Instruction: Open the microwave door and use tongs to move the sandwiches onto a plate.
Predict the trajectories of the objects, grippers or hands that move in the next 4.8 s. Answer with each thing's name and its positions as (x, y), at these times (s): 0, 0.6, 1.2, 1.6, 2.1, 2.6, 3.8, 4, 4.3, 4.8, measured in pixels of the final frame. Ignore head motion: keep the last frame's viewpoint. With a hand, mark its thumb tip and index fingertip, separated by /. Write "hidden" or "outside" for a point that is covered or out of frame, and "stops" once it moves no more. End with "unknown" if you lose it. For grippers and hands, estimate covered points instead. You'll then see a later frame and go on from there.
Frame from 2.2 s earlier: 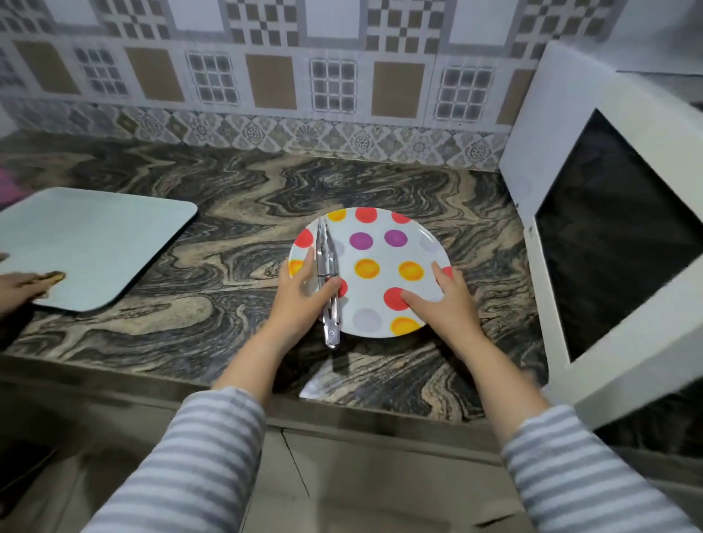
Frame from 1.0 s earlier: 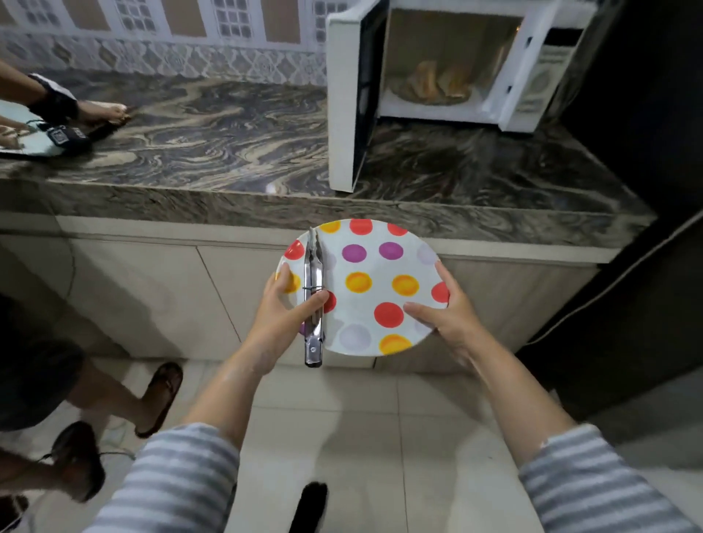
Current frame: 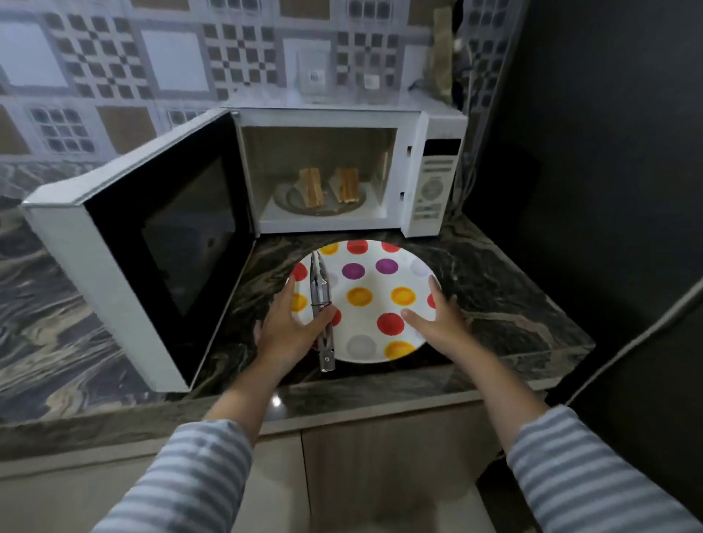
polka-dot plate: (364, 300) (363, 271) stops
metal tongs: (322, 309) (337, 280) (337, 280) (341, 281) (364, 246) (333, 203) (353, 255) (354, 275) (355, 275) (367, 198)
toasted sandwich: (310, 187) (310, 187) (310, 187) (310, 187) (310, 187) (310, 187) (346, 240) (348, 260) stops
left hand: (338, 301)/(305, 268) (344, 273)/(305, 257) (312, 277)/(300, 264) (313, 284)/(301, 264) (315, 284)/(302, 266) (317, 271)/(299, 251) (317, 277)/(298, 252) stops
right hand: (398, 306)/(432, 274) (390, 272)/(402, 251) (365, 263)/(368, 253) (326, 268)/(340, 269) (353, 238)/(363, 252) (324, 210)/(341, 218) (355, 267)/(371, 268) (359, 287)/(375, 282) (357, 287)/(377, 283) (359, 201)/(378, 207)

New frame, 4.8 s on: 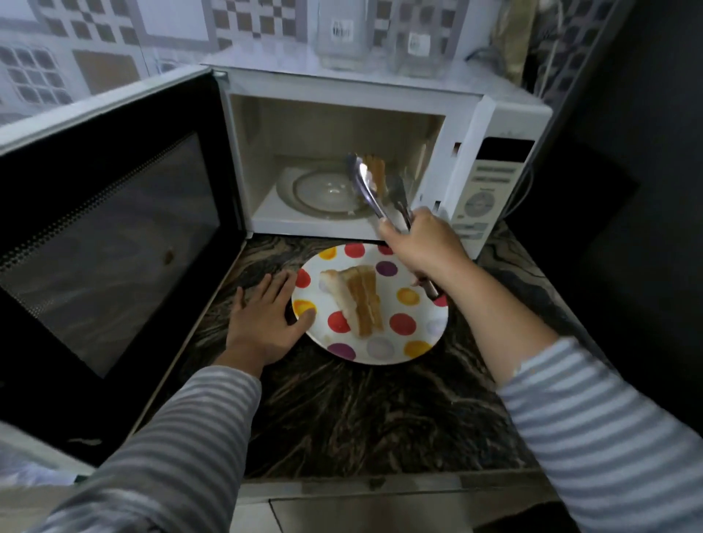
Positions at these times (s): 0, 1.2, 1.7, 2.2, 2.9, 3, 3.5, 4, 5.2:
metal tongs: (390, 214) (395, 213) (411, 304) (429, 301) (325, 311) (315, 314) (342, 310) (332, 309) (318, 312)
toasted sandwich: (373, 176) (386, 197) (401, 286) (397, 293) stops
left hand: (314, 308)/(294, 268) (314, 305)/(297, 265) (314, 307)/(296, 268) (314, 307)/(296, 269) (307, 346)/(296, 271) (305, 344)/(306, 293) (300, 325)/(305, 298) (308, 325)/(285, 280) (311, 293)/(297, 269)
right hand: (379, 217)/(404, 224) (391, 224)/(407, 239) (412, 315)/(431, 310) (430, 318)/(455, 314) (345, 311)/(354, 308) (337, 309)/(337, 308) (374, 338)/(386, 324) (367, 338)/(374, 335) (428, 309)/(426, 296)

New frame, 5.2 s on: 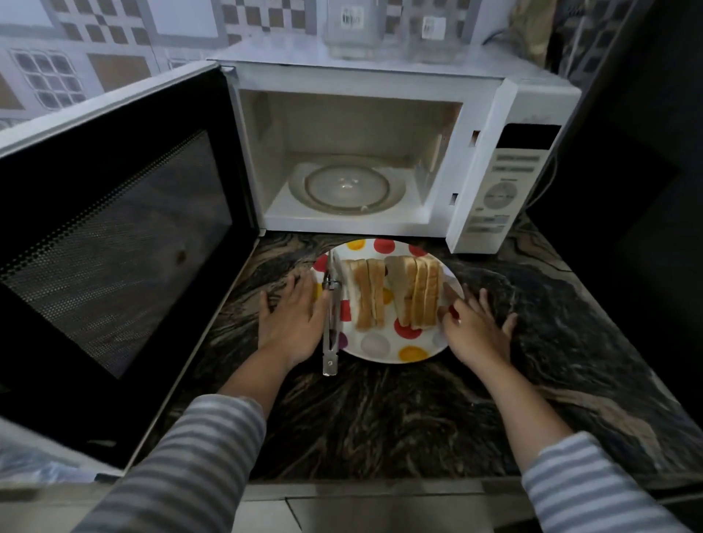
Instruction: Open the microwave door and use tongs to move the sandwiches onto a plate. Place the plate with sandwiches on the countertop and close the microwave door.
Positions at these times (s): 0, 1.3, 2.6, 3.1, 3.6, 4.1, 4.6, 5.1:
polka-dot plate: (386, 301) outside outside (51, 323) (122, 306) (105, 273) stops
metal tongs: (332, 311) outside outside outside outside stops
toasted sandwich: (365, 291) outside hidden outside outside outside stops
toasted sandwich: (414, 291) outside outside outside (18, 298) (20, 287) stops
left hand: (324, 291)/(310, 267) outside outside outside outside outside outside outside/(34, 92)
right hand: (445, 307)/(444, 293) outside/(433, 517) outside (20, 332)/(59, 281) (99, 308)/(128, 271) (102, 307)/(126, 274) (4, 304)/(47, 246) outside

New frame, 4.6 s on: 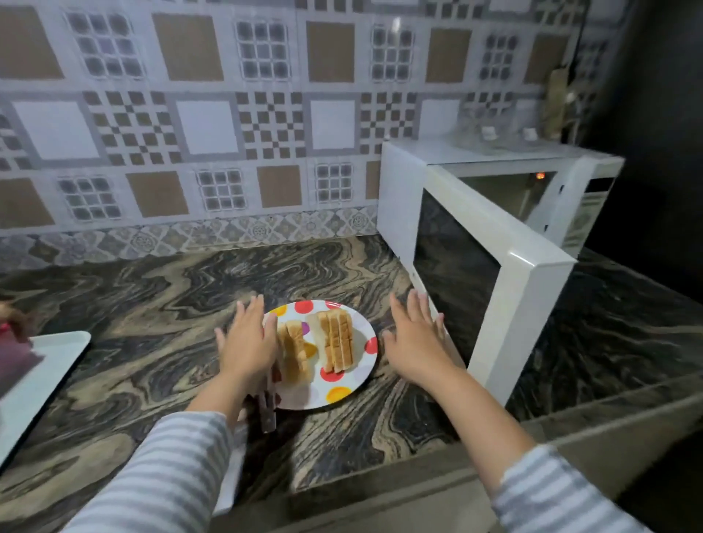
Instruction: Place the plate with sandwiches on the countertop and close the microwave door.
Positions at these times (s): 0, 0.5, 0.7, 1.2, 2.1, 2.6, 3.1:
microwave door: (467, 275) (467, 275) (478, 281) (516, 248) (493, 218) (508, 213) (508, 213)
left hand: (270, 312)/(259, 294) (463, 216)/(460, 191) (504, 205)/(505, 183) (584, 207)/(565, 172) (554, 189)/(532, 155) (582, 234)/(549, 210) (578, 234)/(545, 208)
right hand: (386, 325)/(394, 285) (491, 252)/(525, 179) (532, 249)/(577, 179) (637, 217)/(675, 164) (578, 177)/(591, 138) (585, 203)/(603, 165) (576, 206)/(601, 166)

